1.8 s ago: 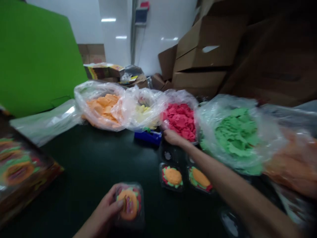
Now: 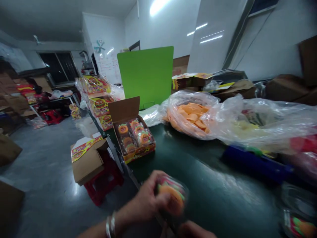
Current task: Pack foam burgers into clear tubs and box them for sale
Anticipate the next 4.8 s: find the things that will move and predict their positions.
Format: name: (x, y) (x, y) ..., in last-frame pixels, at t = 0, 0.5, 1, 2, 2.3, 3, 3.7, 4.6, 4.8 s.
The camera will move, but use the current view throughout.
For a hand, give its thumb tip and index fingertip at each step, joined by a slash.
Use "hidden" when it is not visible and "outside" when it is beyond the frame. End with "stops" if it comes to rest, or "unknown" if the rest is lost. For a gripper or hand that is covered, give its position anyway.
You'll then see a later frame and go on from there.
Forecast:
clear tub with foam burger: (171, 196) (123, 136) (125, 135) (128, 135) stops
clear tub with foam burger: (302, 226) (302, 226) (302, 226) outside outside outside outside outside outside
left hand: (170, 195)/(168, 179) (126, 131)/(127, 129) (214, 173)/(211, 166) (261, 215)/(267, 200) outside outside (269, 231)/(263, 229) outside outside

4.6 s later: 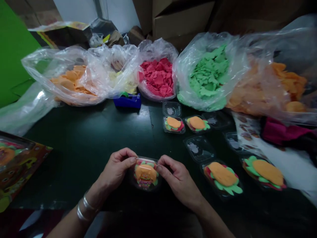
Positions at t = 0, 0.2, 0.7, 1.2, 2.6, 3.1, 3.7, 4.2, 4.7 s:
clear tub with foam burger: (146, 174) (139, 179) (129, 176) (118, 173) (121, 148) (128, 157) (131, 151) (127, 161) (125, 161)
left hand: (138, 158)/(135, 161) (135, 159)/(132, 162) (135, 161)/(133, 164) (117, 153)/(114, 157) (113, 131)/(112, 134) (121, 146)/(122, 149) (130, 136)/(132, 135) (130, 142)/(130, 141) (128, 144)/(125, 145)
right hand: (155, 164)/(161, 175) (152, 163)/(160, 177) (136, 158)/(146, 166) (135, 161)/(142, 172) (137, 143)/(138, 152) (148, 149)/(149, 159) (145, 145)/(149, 157) (142, 151)/(146, 164) (139, 153)/(144, 165)

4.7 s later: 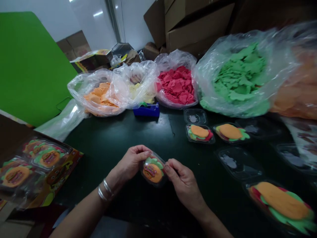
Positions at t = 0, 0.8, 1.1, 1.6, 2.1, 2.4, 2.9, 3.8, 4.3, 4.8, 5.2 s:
clear tub with foam burger: (153, 170) (152, 170) (149, 157) (152, 157) (154, 177) (153, 181) (158, 173) (172, 224) outside outside outside
left hand: (153, 153)/(150, 154) (150, 155)/(147, 155) (142, 145)/(139, 145) (139, 147)/(138, 148) (140, 173)/(141, 173) (136, 175)/(137, 174) (150, 157)/(153, 157) (166, 192)/(166, 193) outside outside outside
right hand: (165, 163)/(170, 177) (157, 156)/(164, 165) (159, 155)/(163, 166) (166, 155)/(166, 165) (164, 165)/(171, 179) (169, 175)/(175, 192) (171, 168)/(176, 180) (185, 208)/(191, 228) outside outside outside

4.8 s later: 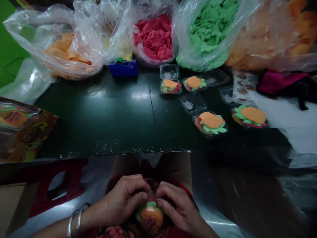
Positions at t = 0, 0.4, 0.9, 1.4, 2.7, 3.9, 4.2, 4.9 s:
clear tub with foam burger: (151, 216) (150, 210) (142, 193) (127, 197) (120, 201) (106, 168) (115, 150) (126, 108)
left hand: (149, 192)/(153, 199) (150, 189)/(152, 196) (136, 175)/(135, 179) (119, 187)/(126, 182) (119, 186)/(121, 188) (95, 152)/(97, 157) (109, 132)/(113, 136) (116, 93)/(114, 98)
right hand: (157, 197)/(159, 205) (153, 188)/(157, 197) (154, 184)/(162, 196) (134, 184)/(149, 191) (122, 185)/(127, 192) (113, 155)/(129, 167) (124, 138)/(137, 151) (133, 112)/(141, 125)

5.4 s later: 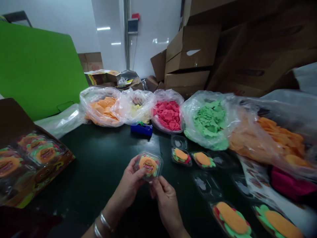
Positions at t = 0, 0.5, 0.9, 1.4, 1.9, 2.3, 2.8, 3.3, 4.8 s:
clear tub with foam burger: (149, 166) (132, 156) (129, 155) (129, 161) (129, 161) (128, 161) (126, 160) (127, 176) outside
left hand: (146, 168)/(143, 156) (129, 156)/(131, 148) (128, 155)/(123, 155) (126, 158)/(131, 154) (125, 159)/(130, 156) (125, 159)/(130, 156) (123, 160)/(124, 151) (125, 172)/(127, 164) outside
right hand: (154, 180)/(153, 193) (147, 133)/(148, 122) (145, 135)/(150, 124) (141, 146)/(139, 136) (149, 122)/(149, 123) (152, 127)/(151, 127) (150, 133)/(149, 136) (139, 179)/(143, 184) unknown

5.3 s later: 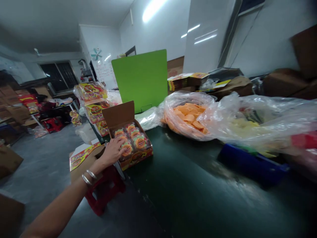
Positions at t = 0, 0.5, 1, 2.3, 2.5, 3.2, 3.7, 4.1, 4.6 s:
left hand: (127, 146)/(128, 141) (204, 229)/(204, 228) unknown

